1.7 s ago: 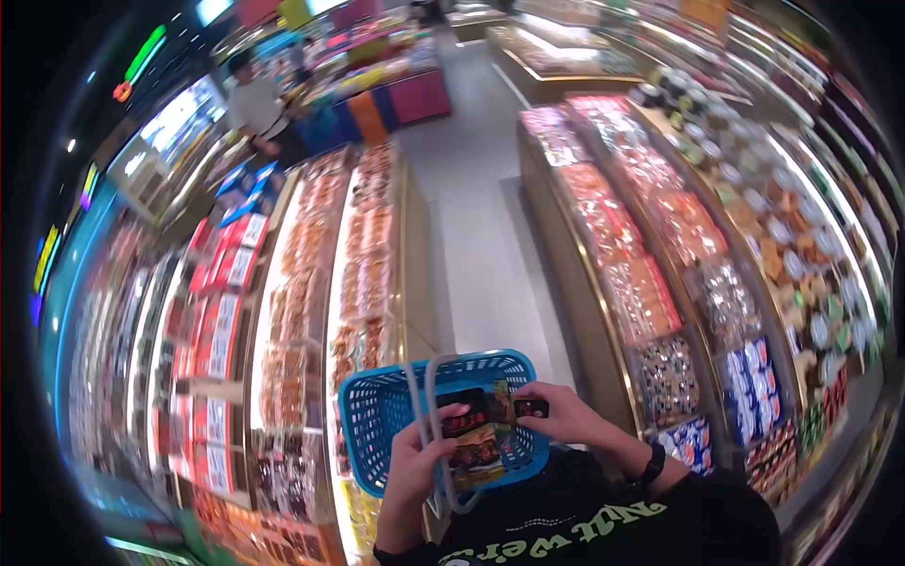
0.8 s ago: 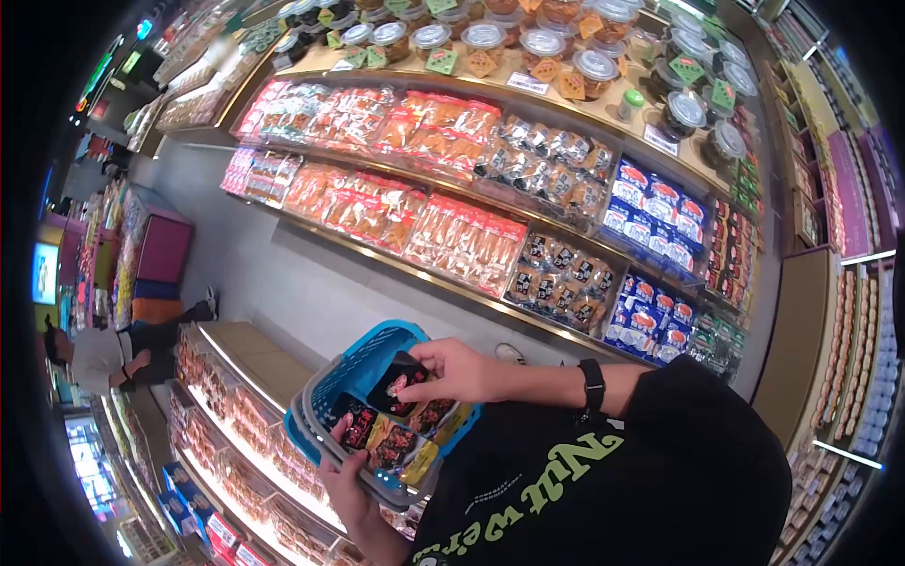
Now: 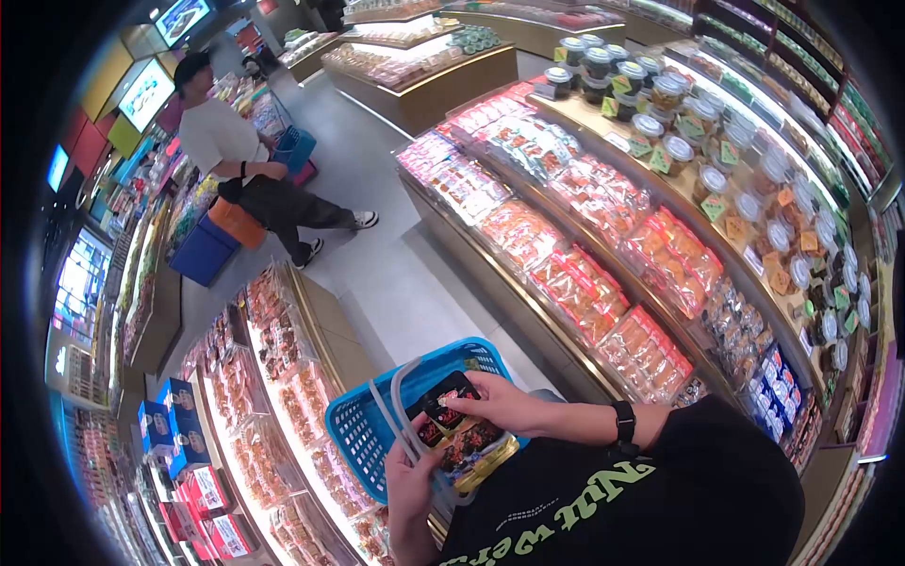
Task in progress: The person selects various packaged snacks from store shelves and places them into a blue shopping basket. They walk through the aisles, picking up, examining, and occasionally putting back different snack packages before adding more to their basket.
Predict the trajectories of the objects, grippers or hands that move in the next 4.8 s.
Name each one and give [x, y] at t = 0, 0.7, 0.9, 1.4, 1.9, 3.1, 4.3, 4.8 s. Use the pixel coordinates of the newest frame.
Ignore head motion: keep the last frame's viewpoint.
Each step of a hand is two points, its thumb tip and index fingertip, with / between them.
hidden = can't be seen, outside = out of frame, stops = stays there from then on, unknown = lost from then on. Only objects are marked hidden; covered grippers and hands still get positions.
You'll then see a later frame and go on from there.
blue shopping basket: [417, 417] [307, 276] [303, 250] [261, 215] [245, 179] [205, 182] [156, 265] [148, 301]
black and gold snack packet: [470, 417] [353, 238] [330, 214] [281, 173] [267, 162] [212, 167] [156, 257] [144, 290]
black and gold snack packet: [450, 446] [337, 256] [326, 236] [275, 189] [256, 170] [206, 179] [158, 260] [147, 294]
left hand: [442, 455]/[426, 420] [326, 263]/[321, 260] [313, 240]/[320, 238] [276, 175]/[274, 181] [260, 158]/[260, 164] [205, 175]/[205, 181] [155, 255]/[157, 268] [144, 292]/[145, 301]
right hand: [451, 402]/[441, 398] [340, 221]/[338, 224] [320, 203]/[318, 207] [275, 163]/[273, 168] [262, 156]/[261, 159] [215, 165]/[212, 171] [157, 253]/[157, 260] [144, 287]/[145, 291]

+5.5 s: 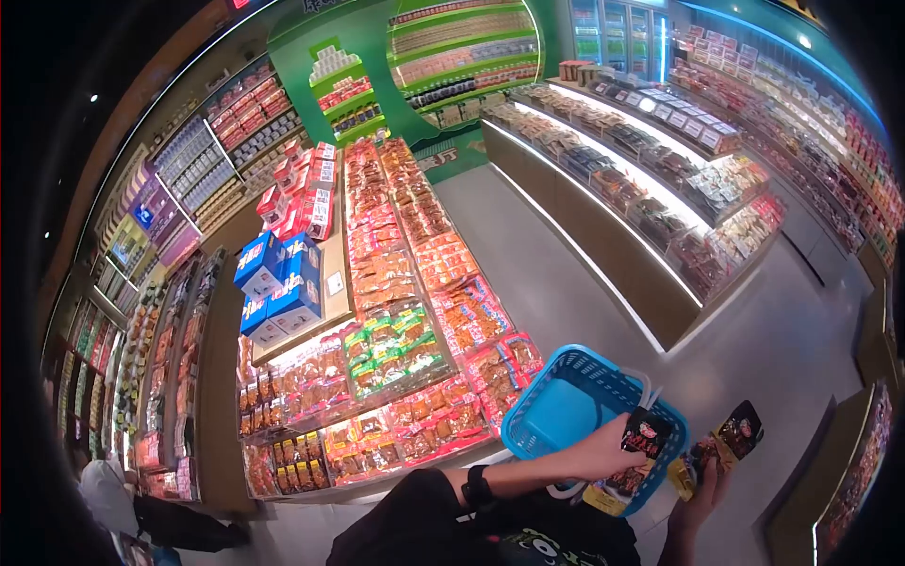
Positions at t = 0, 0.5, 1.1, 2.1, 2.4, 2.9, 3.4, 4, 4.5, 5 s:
blue shopping basket: [591, 427] [627, 341] outside outside [234, 565] [189, 565] [158, 489] [157, 398] [157, 338] [177, 277]
black and gold snack packet: [715, 450] [661, 324] [516, 546] outside outside [180, 548] [154, 481] [162, 401] [169, 332] [181, 275]
black and gold snack packet: [629, 460] [643, 362] outside outside outside [188, 563] [158, 496] [155, 404] [162, 336] [176, 280]
left hand: [644, 458]/[649, 428] [654, 340]/[636, 319] [535, 550]/[516, 547] outside outside [189, 556]/[189, 556] [162, 492]/[164, 492] [156, 402]/[160, 398] [162, 332]/[166, 329] [177, 277]/[179, 277]
right hand: [711, 463]/[719, 444] [670, 328]/[656, 327] [538, 544]/[518, 551] outside [242, 563]/[250, 565] [178, 545]/[184, 549] [155, 481]/[159, 485] [161, 402]/[163, 400] [168, 336]/[171, 333] [180, 280]/[183, 276]

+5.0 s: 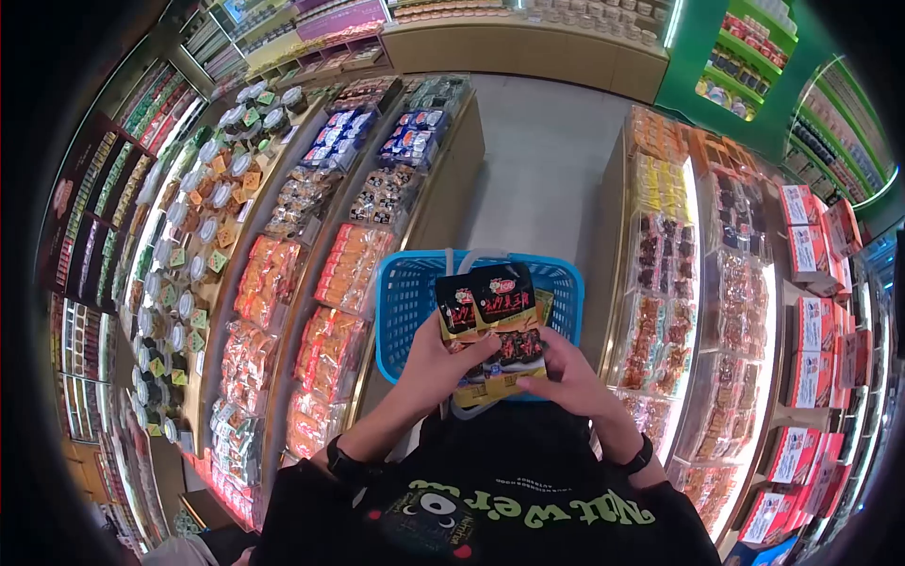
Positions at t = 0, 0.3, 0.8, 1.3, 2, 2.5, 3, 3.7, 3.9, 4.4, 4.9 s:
blue shopping basket: [478, 320] [499, 205] [509, 49] [527, 12] [499, 2] outside outside [415, 9] stops
black and gold snack packet: [512, 325] [538, 199] [567, 55] [564, 16] outside outside outside [362, 22] [364, 49] [371, 99] [377, 100]
black and gold snack packet: [468, 337] [503, 204] [545, 54] [549, 14] outside outside outside [417, 8] [422, 8] [422, 2] [427, 1]
left hand: [494, 340]/[484, 316] [530, 196]/[519, 185] [559, 46]/[555, 45] [557, 9]/[547, 9] outside outside outside [416, 6]/[414, 12] [421, 6]/[424, 11] outside/[426, 4] outside/[432, 3]
right hand: [521, 387]/[517, 333] [558, 235]/[546, 209] [590, 76]/[584, 72] [587, 28]/[580, 28] outside outside outside [369, 15]/[365, 19] [365, 45]/[362, 49] [386, 90]/[384, 96] [390, 94]/[390, 94]

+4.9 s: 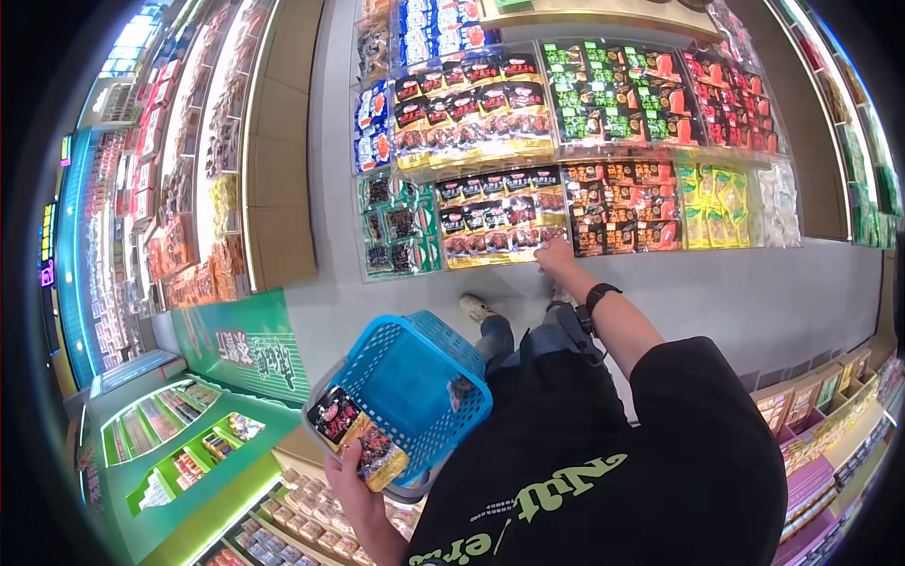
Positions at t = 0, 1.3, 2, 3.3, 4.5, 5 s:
blue shopping basket: [403, 400] [353, 378] [322, 379] [306, 338] [286, 325] [295, 344]
black and gold snack packet: [358, 439] [314, 396] [287, 395] [274, 344] [305, 237] [506, 113]
clear packet of dark snacks with red trim: [462, 392] [405, 383] [369, 390] [352, 327] [330, 322] [343, 346]
left hand: [354, 443]/[344, 425] [328, 405]/[312, 382] [304, 410]/[298, 392] [294, 357]/[284, 340] [284, 349]/[282, 334] [277, 352]/[276, 342]
right hand: [538, 252]/[541, 255] [517, 246]/[524, 247] [522, 255]/[541, 249] [481, 116]/[492, 89] [348, 238]/[355, 223] [532, 118]/[550, 117]

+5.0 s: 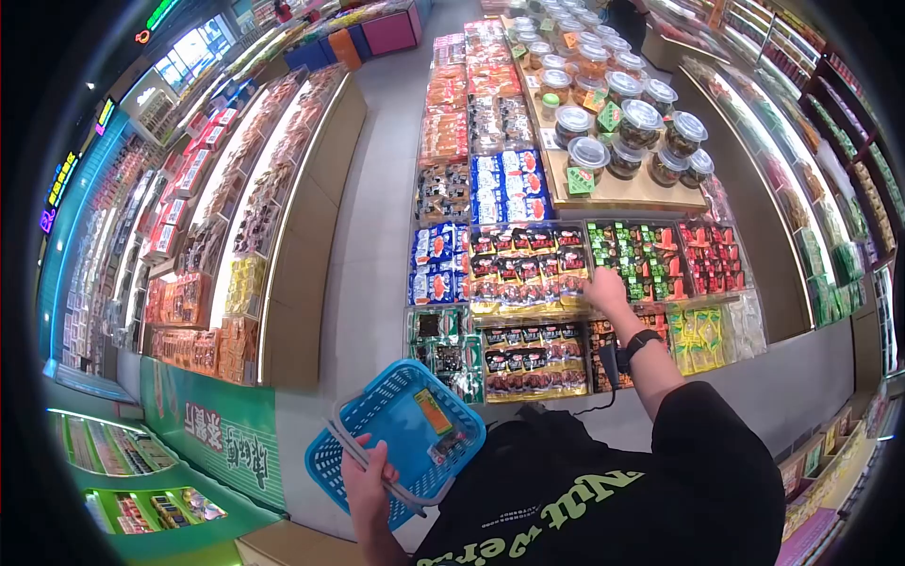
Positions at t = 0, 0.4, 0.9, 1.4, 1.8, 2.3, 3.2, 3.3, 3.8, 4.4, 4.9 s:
blue shopping basket: [396, 441] [395, 432] [385, 430] [333, 467] [285, 500] [282, 537] [220, 465] [204, 435] [186, 392] [222, 393] outside
black and gold snack packet: [570, 280] [571, 285] [553, 294] [553, 294] hidden hidden hidden hidden hidden hidden hidden
clear packet of dark snacks with red trim: [448, 447] [447, 442] [433, 439] [399, 466] [370, 487] [331, 513] [238, 362] [224, 342] [177, 377] [236, 435] outside
left hand: [379, 446]/[369, 438] [370, 442]/[366, 433] [356, 426]/[374, 410] [335, 479]/[304, 410] [328, 544]/[273, 444] [271, 558]/[245, 499] [217, 470]/[218, 456] [202, 451]/[204, 439] [173, 376]/[184, 364] [230, 413]/[249, 412] outside
right hand: [585, 285]/[595, 284] [554, 296]/[564, 282] [439, 411]/[431, 407] [447, 441]/[440, 435] [431, 523]/[419, 520] [332, 515]/[318, 503] [233, 360]/[235, 346] [221, 347]/[223, 329] [183, 397]/[177, 396] [249, 461]/[231, 464] outside

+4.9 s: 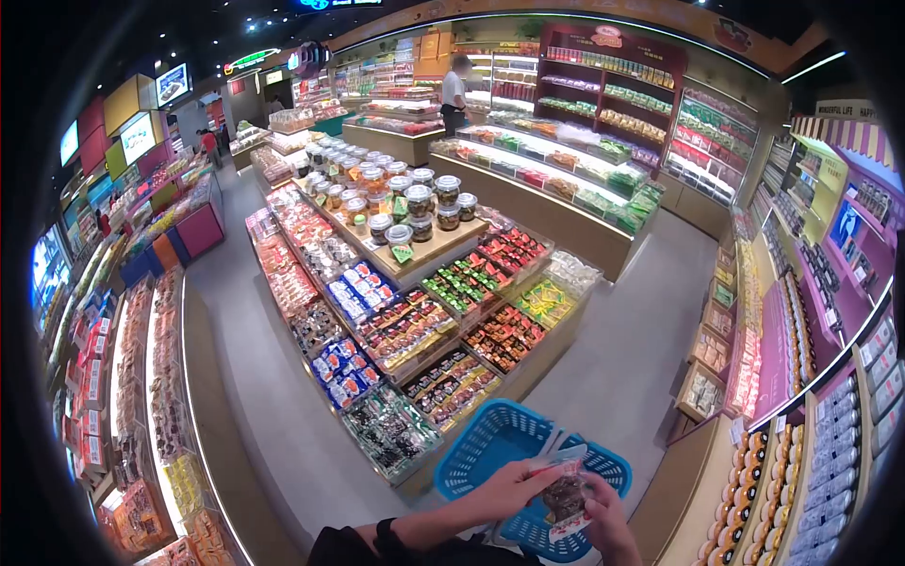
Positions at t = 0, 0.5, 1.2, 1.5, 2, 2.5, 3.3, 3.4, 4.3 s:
blue shopping basket: [532, 478] [614, 408] [648, 270] [668, 235] [659, 210] [630, 176] [605, 170] [603, 172] [566, 181]
clear packet of dark snacks with red trim: [564, 494] [674, 409] [695, 272] [703, 233] [678, 207] [649, 182] [591, 158] [581, 154] [486, 205]
left hand: [560, 473]/[567, 478] [668, 385]/[662, 411] [686, 255]/[687, 278] [697, 222]/[701, 239] [671, 194]/[676, 206] [646, 168]/[649, 178] [598, 166]/[603, 167] [596, 168]/[598, 169] [588, 176]/[584, 178]
right hand: [587, 503]/[576, 478] [698, 413]/[675, 413] [704, 272]/[693, 272] [711, 236]/[703, 235] [682, 199]/[673, 203] [654, 177]/[646, 181] [598, 157]/[594, 158] [588, 153]/[585, 155] [485, 200]/[479, 204]

